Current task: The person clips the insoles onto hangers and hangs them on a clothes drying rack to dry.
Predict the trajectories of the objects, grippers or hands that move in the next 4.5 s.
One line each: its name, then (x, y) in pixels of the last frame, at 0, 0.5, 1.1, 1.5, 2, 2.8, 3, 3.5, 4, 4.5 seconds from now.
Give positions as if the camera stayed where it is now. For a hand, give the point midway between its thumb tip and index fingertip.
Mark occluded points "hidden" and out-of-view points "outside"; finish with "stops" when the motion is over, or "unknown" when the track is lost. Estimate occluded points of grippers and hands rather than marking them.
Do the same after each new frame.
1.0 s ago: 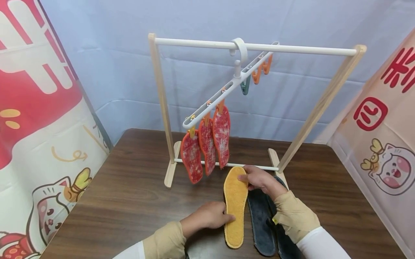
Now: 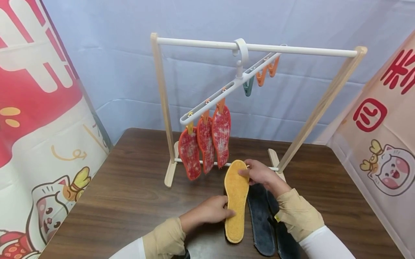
yellow insole: (236, 200) (241, 192) (245, 184) (244, 180) (246, 172) (248, 162) (249, 159) (248, 152) (248, 147) (248, 144)
left hand: (239, 213) (244, 205) (251, 192) (250, 188) (250, 179) (253, 167) (253, 166) (252, 160) (252, 155) (252, 152)
right hand: (244, 171) (246, 163) (250, 154) (250, 151) (251, 143) (252, 131) (253, 130) (253, 124) (254, 119) (254, 114)

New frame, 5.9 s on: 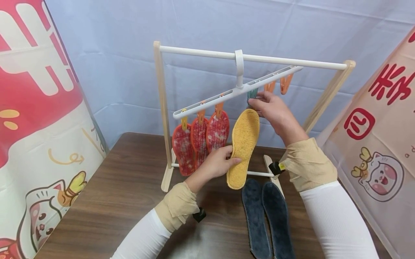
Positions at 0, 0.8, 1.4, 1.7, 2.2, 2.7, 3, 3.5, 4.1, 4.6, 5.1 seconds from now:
yellow insole: (243, 147) (242, 145) (243, 146) (243, 146) (243, 145) (243, 142) (244, 141) (242, 140) (242, 137) (242, 135) (240, 133)
left hand: (246, 158) (245, 155) (246, 155) (245, 155) (245, 154) (245, 151) (246, 150) (241, 151) (237, 154) (234, 162) (233, 171)
right hand: (256, 96) (254, 93) (254, 92) (254, 92) (255, 93) (255, 95) (256, 96) (255, 97) (256, 96) (257, 98) (253, 107)

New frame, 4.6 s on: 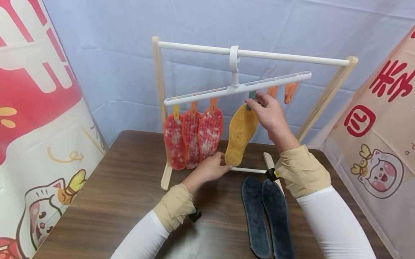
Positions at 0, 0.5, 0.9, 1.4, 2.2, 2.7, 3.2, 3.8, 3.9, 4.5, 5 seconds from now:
left hand: (233, 162) (231, 171) (236, 182) (242, 189) (245, 196) (246, 201) (246, 214) (250, 222) stops
right hand: (256, 96) (251, 106) (253, 115) (255, 127) (253, 147) (253, 159) (253, 169) (254, 174) (255, 175) (254, 179) (252, 183)

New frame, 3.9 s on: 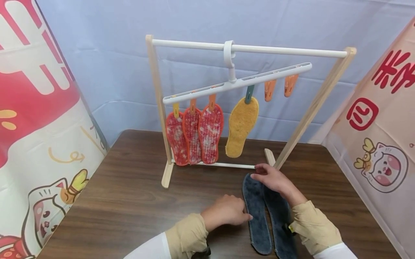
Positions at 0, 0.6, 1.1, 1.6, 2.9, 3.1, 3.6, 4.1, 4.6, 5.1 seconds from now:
dark grey insole: (257, 213) (258, 212) (258, 212) (257, 212) (251, 205) (250, 203) (252, 196) (256, 191) (258, 186) (260, 178)
left hand: (253, 218) (254, 221) (255, 219) (255, 221) (249, 207) (249, 205) (251, 195) (254, 193) (256, 187) (258, 181)
right hand: (257, 171) (257, 175) (255, 179) (256, 178) (257, 171) (257, 170) (260, 165) (262, 161) (265, 156) (267, 151)

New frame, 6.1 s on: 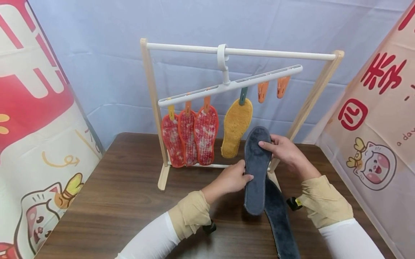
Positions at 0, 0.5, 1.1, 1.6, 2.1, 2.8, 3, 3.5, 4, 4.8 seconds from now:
dark grey insole: (257, 170) (257, 165) (257, 161) (258, 158) (259, 155) (261, 152) (260, 150) (260, 148) stops
left hand: (255, 173) (255, 169) (255, 165) (256, 162) (257, 159) (259, 156) stops
right hand: (263, 141) (264, 138) (265, 132) (264, 129) (265, 127) (266, 124) (266, 124) (266, 121) (270, 108) (270, 93)

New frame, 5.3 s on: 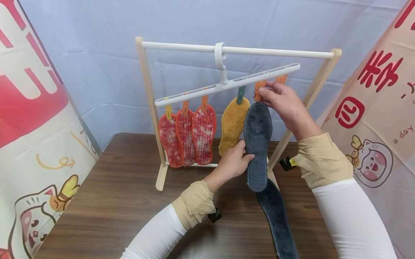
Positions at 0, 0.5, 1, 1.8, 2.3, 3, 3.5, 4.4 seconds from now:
dark grey insole: (257, 146) (257, 146) (257, 146) (256, 145) (258, 143) (259, 140) (257, 140) (258, 134)

